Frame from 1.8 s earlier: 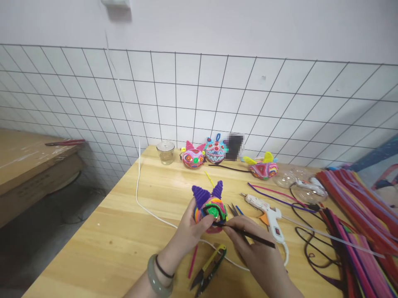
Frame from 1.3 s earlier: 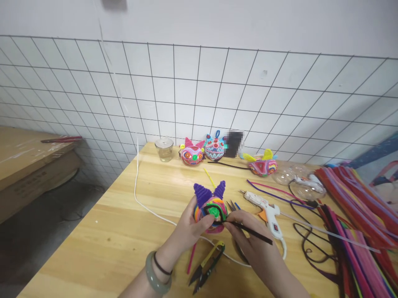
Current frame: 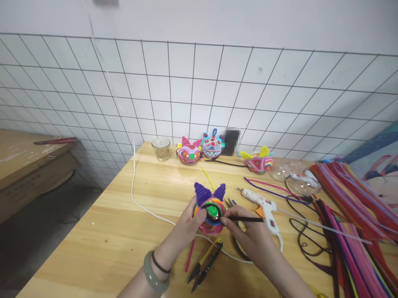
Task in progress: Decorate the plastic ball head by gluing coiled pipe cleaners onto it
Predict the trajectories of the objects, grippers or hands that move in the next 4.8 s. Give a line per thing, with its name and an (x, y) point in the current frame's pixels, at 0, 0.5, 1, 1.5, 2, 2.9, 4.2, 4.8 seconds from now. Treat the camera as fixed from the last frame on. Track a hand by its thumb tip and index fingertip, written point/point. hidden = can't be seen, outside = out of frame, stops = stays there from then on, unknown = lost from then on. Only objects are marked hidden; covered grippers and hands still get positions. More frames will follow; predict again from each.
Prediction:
pipe-cleaner ball head with purple ears: (210, 211) (212, 211) (209, 211) (209, 211) (208, 211) (192, 196) stops
black pipe cleaner: (239, 219) (239, 218) (236, 219) (235, 221) (233, 220) (210, 192) (213, 194) (211, 191)
large black scissors: (236, 235) (236, 235) (236, 235) (236, 235) (236, 235) (236, 235) (242, 227) (246, 225)
blue pipe cleaner: (235, 204) (235, 204) (235, 204) (235, 204) (235, 204) (235, 204) (235, 204) (250, 225)
left hand: (206, 208)/(211, 194) (219, 227)/(210, 196) (216, 223)/(208, 197) (215, 221)/(209, 196) (216, 220)/(208, 198) (197, 199)/(188, 185) (201, 202)/(188, 186) (198, 199)/(186, 186)
right hand: (223, 217)/(222, 222) (224, 217)/(223, 223) (221, 218)/(221, 225) (220, 219)/(219, 226) (219, 221)/(216, 223) (258, 239)/(254, 233) (246, 232)/(242, 227) (245, 232)/(244, 219)

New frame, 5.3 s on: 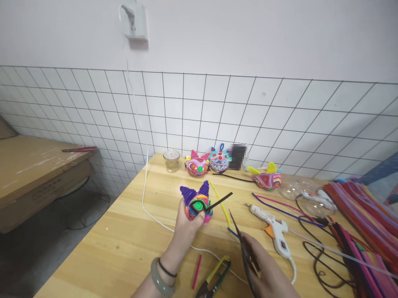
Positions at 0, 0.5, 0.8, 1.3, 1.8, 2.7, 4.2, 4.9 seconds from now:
pipe-cleaner ball head with purple ears: (198, 207) (200, 209) (205, 212) (205, 213) (204, 213) (211, 215) (224, 231) (226, 234)
black pipe cleaner: (218, 202) (223, 204) (230, 210) (230, 209) (224, 220) (217, 238) stops
large black scissors: (245, 248) (224, 240) (227, 237) (226, 238) (226, 242) (245, 235) (259, 238) (259, 238)
left hand: (204, 210)/(194, 196) (208, 211)/(199, 198) (214, 215)/(205, 201) (212, 216)/(205, 205) (211, 218)/(203, 205) (215, 221)/(207, 203) (230, 235)/(224, 217) (222, 226)/(224, 215)
right hand: (244, 255)/(236, 236) (230, 251)/(221, 230) (232, 244)/(224, 225) (229, 239)/(223, 225) (229, 240)/(223, 233) (248, 239)/(247, 232) (233, 234)/(234, 244) (234, 234)/(236, 245)

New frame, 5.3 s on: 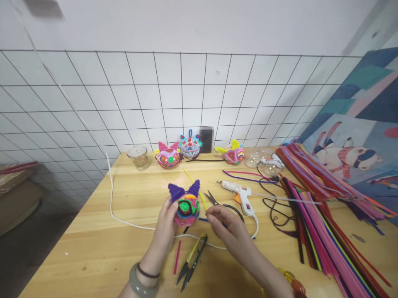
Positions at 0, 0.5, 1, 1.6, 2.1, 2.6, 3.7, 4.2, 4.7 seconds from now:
pipe-cleaner ball head with purple ears: (186, 207) (176, 202) (174, 199) (176, 199) (175, 200) (164, 195) (180, 206) (192, 225) (193, 226)
yellow pipe cleaner: (197, 187) (197, 187) (197, 187) (197, 187) (197, 187) (197, 187) (198, 184) (208, 183) (207, 183)
left hand: (178, 200)/(180, 194) (167, 199)/(171, 194) (163, 196)/(169, 189) (178, 202)/(172, 192) (171, 205)/(169, 193) (157, 196)/(160, 191) (176, 209)/(180, 192) (189, 226)/(199, 203) (200, 231)/(198, 210)
right hand: (208, 215)/(206, 218) (213, 228)/(209, 229) (229, 230)/(224, 229) (241, 231)/(236, 228) (228, 234)/(223, 233) (226, 223)/(222, 225) (196, 188)/(195, 194) (197, 211)/(197, 217) (196, 212)/(198, 213)

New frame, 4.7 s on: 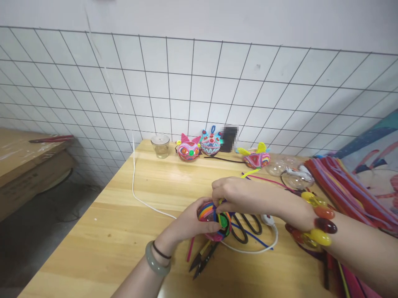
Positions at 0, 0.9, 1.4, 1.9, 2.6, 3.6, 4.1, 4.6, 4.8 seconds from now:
pipe-cleaner ball head with purple ears: (214, 221) (209, 209) stops
yellow pipe cleaner: (235, 182) (244, 199) (244, 210) (246, 215) (248, 211) (244, 207) stops
left hand: (223, 228)/(219, 207) (217, 219)/(211, 196) (216, 215)/(210, 194) (216, 214)/(208, 193) (214, 211)/(208, 192) (208, 204)/(207, 189) stops
right hand: (219, 208)/(220, 210) (218, 205)/(216, 212) (220, 209)/(216, 212) (225, 213)/(213, 209) (226, 211)/(214, 208) (230, 208)/(212, 204) (229, 210)/(211, 204) (225, 206)/(213, 202) (224, 205)/(212, 202)

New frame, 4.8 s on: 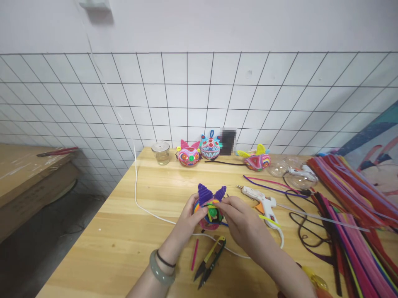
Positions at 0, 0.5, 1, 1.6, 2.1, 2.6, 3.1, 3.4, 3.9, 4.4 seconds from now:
yellow pipe cleaner: (242, 211) (242, 210) (243, 207) (246, 202) (247, 203) (244, 207) (246, 211) (247, 212) (244, 213) (243, 211)
left hand: (208, 206)/(208, 194) (208, 206)/(208, 195) (206, 204)/(208, 195) (217, 220)/(212, 198) (218, 221)/(212, 198) (217, 222)/(212, 198) (217, 224)/(212, 198) (218, 222)/(212, 198) (216, 219)/(211, 198) (214, 217)/(211, 199)
right hand: (224, 210)/(213, 207) (224, 209)/(212, 206) (230, 207)/(218, 203) (231, 209)/(215, 206) (231, 210)/(214, 207) (222, 214)/(214, 216) (226, 214)/(213, 215) (222, 215)/(213, 216) (223, 215)/(211, 212) (219, 219)/(209, 213)

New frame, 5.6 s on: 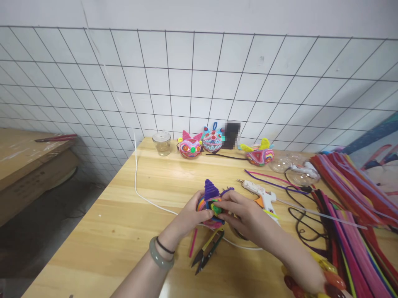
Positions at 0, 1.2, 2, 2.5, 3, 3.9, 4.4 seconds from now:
pipe-cleaner ball head with purple ears: (211, 206) (211, 205) (208, 199) (207, 199) (206, 198) (209, 199) (204, 193)
yellow pipe cleaner: (246, 208) (253, 209) (248, 211) (242, 215) (232, 217) (227, 216) (235, 167)
left hand: (216, 213)/(214, 193) (215, 206)/(214, 192) (206, 199)/(202, 183) (206, 199)/(201, 182) (205, 199)/(198, 181) (203, 197)/(204, 186) (196, 187)/(199, 183)
right hand: (222, 213)/(212, 209) (222, 211)/(216, 207) (231, 209)/(216, 202) (230, 213)/(217, 206) (225, 214)/(213, 203) (220, 220)/(209, 205) (242, 176)/(236, 171)

